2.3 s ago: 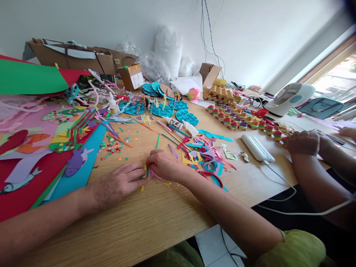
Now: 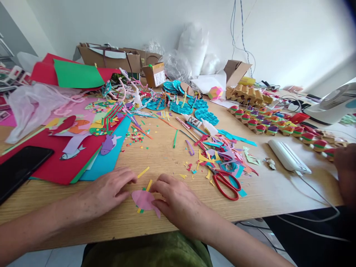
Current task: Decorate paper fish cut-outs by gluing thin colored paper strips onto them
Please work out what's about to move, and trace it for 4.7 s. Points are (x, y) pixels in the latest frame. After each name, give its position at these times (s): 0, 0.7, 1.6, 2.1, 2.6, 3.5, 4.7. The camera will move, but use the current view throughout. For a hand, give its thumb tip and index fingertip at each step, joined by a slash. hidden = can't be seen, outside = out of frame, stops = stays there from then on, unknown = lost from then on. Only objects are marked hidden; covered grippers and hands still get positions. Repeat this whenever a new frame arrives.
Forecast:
pink paper fish with yellow and green stripes: (145, 200) (143, 205) (146, 204) (154, 181) (166, 169) (163, 158) (162, 149)
left hand: (129, 188)/(135, 187) (126, 176)/(132, 179) (128, 177)/(132, 182) (144, 168)/(151, 168) (158, 163)/(169, 156) (160, 149)/(160, 148) (160, 145)/(154, 144)
right hand: (154, 200)/(150, 198) (135, 196)/(136, 196) (142, 193)/(138, 199) (159, 175)/(151, 181) (174, 160)/(174, 165) (165, 148)/(157, 146) (172, 156)/(170, 160)

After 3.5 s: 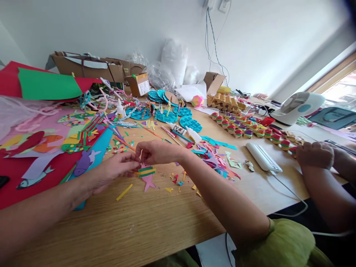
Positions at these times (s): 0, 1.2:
pink paper fish with yellow and green stripes: (147, 174) (145, 163)
left hand: (143, 164)/(144, 162) (141, 160)/(136, 159)
right hand: (148, 162)/(140, 161) (156, 170)/(154, 174)

